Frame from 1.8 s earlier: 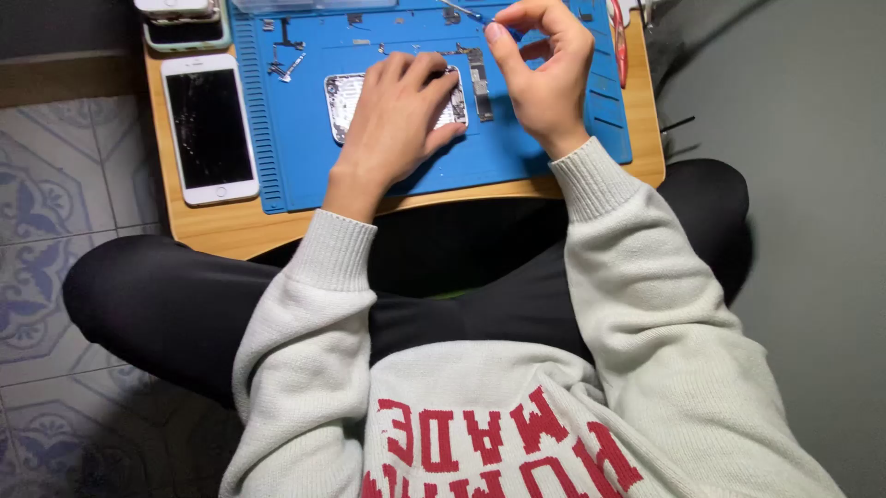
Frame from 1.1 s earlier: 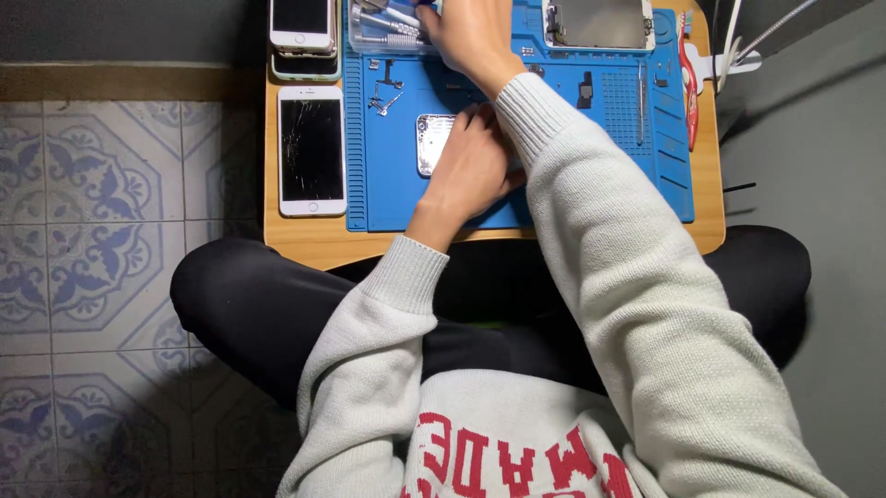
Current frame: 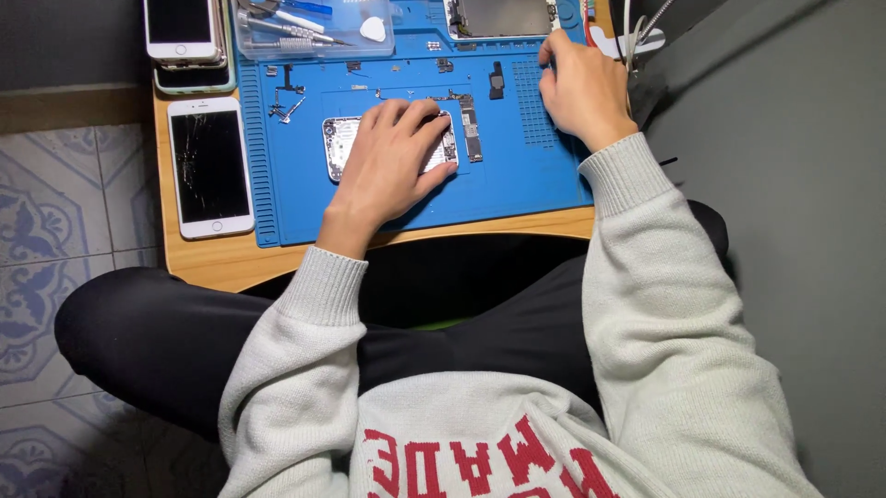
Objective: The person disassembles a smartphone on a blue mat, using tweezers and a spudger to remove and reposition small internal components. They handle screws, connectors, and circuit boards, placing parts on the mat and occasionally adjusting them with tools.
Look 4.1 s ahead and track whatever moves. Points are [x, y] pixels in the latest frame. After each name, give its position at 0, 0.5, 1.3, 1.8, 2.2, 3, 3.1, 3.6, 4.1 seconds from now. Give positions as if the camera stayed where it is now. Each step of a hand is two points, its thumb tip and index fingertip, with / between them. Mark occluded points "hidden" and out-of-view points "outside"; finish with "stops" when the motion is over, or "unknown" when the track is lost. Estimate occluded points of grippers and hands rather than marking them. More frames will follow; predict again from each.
silver curved tweezers: hidden [510, 142] [485, 186] [484, 185] [485, 185] [518, 140] [521, 135] [530, 123] [533, 149]
left hand: [454, 163]/[444, 116] [440, 148]/[446, 123] [439, 146]/[443, 122] [438, 144]/[441, 121] [437, 145]/[442, 117] [448, 147]/[456, 132] [455, 145]/[464, 136] [454, 145]/[459, 142] [457, 132]/[458, 130]
right hand: [554, 68]/[550, 57] [516, 139]/[507, 104] [454, 201]/[453, 195] [454, 198]/[452, 195] [454, 198]/[453, 193] [478, 145]/[477, 146] [480, 142]/[480, 140] [496, 126]/[492, 131] [489, 144]/[496, 132]

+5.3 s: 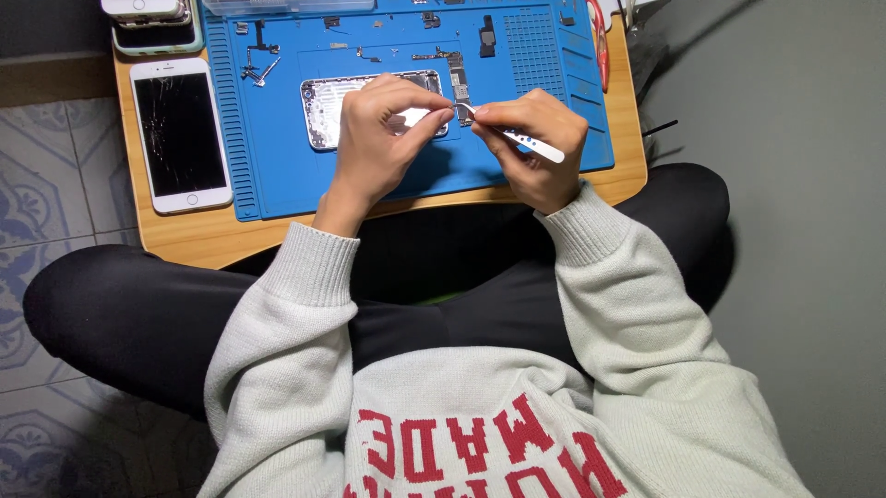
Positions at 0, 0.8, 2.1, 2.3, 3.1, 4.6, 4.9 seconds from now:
silver curved tweezers: [515, 134] [511, 60] [479, 66] [480, 66] [479, 66] [509, 48] [576, 16]
left hand: [449, 111]/[449, 106] [449, 112]/[430, 93] [453, 120]/[429, 87] [452, 122]/[427, 87] [449, 124]/[428, 85] [450, 126]/[428, 90] [447, 136]/[426, 91]
right hand: [469, 128]/[477, 115] [480, 54]/[476, 60] [449, 69]/[447, 68] [451, 68]/[448, 70] [450, 67]/[447, 69] [477, 38]/[471, 40] outside

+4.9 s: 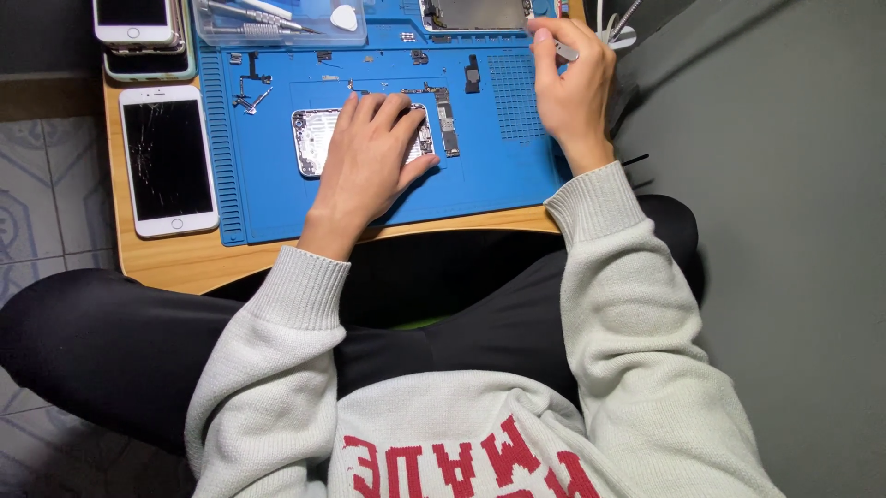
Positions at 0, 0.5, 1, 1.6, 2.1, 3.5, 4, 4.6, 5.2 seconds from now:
blue-handled precision screwdriver: [264, 7] [264, 7] [264, 7] [264, 7] [264, 7] outside [491, 58] [480, 76] [463, 60]
silver curved tweezers: [556, 47] [539, 58] [525, 67] [527, 76] stops
right hand: [540, 32]/[528, 23] [540, 54]/[537, 41] [523, 73]/[528, 50] outside outside outside [488, 57]/[498, 32] [480, 91]/[484, 48] [449, 82]/[483, 33]

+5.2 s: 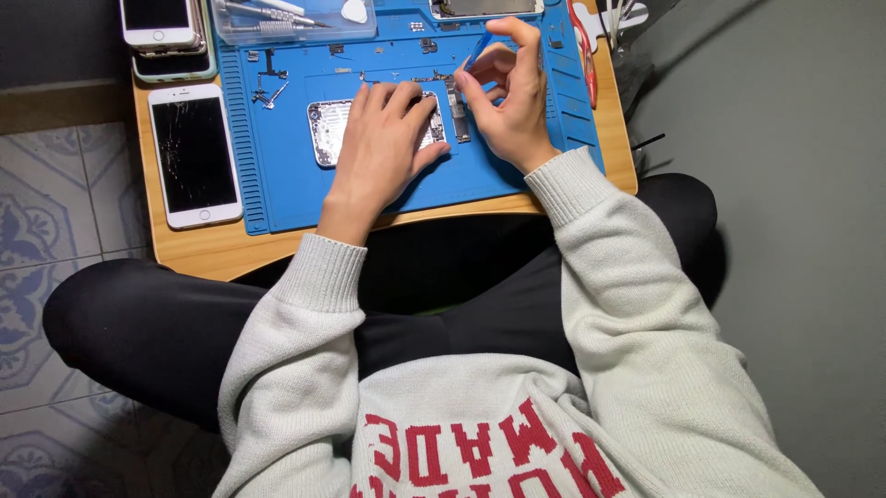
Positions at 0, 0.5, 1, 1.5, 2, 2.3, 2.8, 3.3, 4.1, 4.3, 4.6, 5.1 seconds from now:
blue-handled precision screwdriver: [473, 53] [452, 55] [450, 58] [450, 56] [450, 57] [452, 55] [475, 54] stops
left hand: [445, 144]/[430, 100] [448, 144]/[430, 96] [447, 145]/[430, 98] [447, 145]/[432, 97] [446, 146]/[432, 99] [447, 145]/[431, 97] [441, 114]/[437, 103] [442, 106]/[437, 91] [440, 101]/[437, 92] stops
right hand: [460, 75]/[492, 24] [441, 79]/[465, 30] [441, 78]/[464, 28] [440, 77]/[461, 30] [439, 77]/[461, 29] [440, 76]/[462, 29] [451, 84]/[502, 26] [452, 86]/[502, 27] [450, 81]/[503, 27] [453, 78]/[506, 20] stops

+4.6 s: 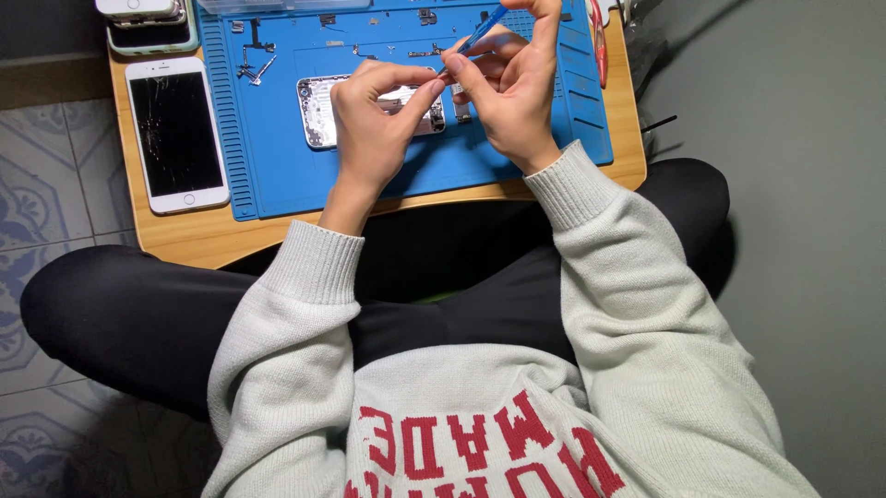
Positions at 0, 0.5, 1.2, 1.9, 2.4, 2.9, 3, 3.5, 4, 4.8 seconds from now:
right hand: [449, 62]/[505, 2] [449, 63]/outside [450, 61]/outside [449, 60]/outside [447, 60]/outside [453, 58]/outside [457, 55]/outside [457, 56]/outside [454, 60]/outside [452, 65]/[511, 6]

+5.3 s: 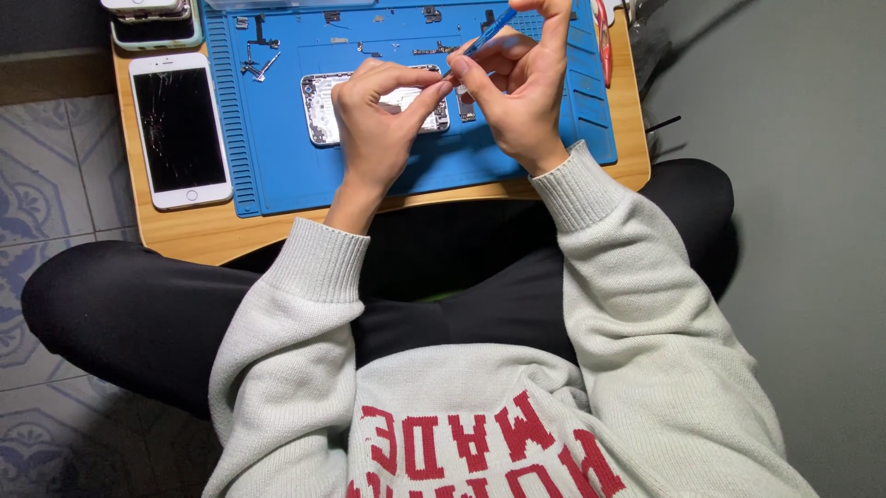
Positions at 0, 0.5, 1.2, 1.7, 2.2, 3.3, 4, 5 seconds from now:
left hand: [448, 83]/[440, 77] [448, 82]/[441, 75] [451, 86]/[441, 76] [453, 120]/[433, 87] stops
right hand: [458, 66]/[514, 8] [455, 65]/outside [457, 65]/outside [472, 44]/outside [470, 45]/outside [469, 46]/outside [469, 47]/outside [470, 46]/outside

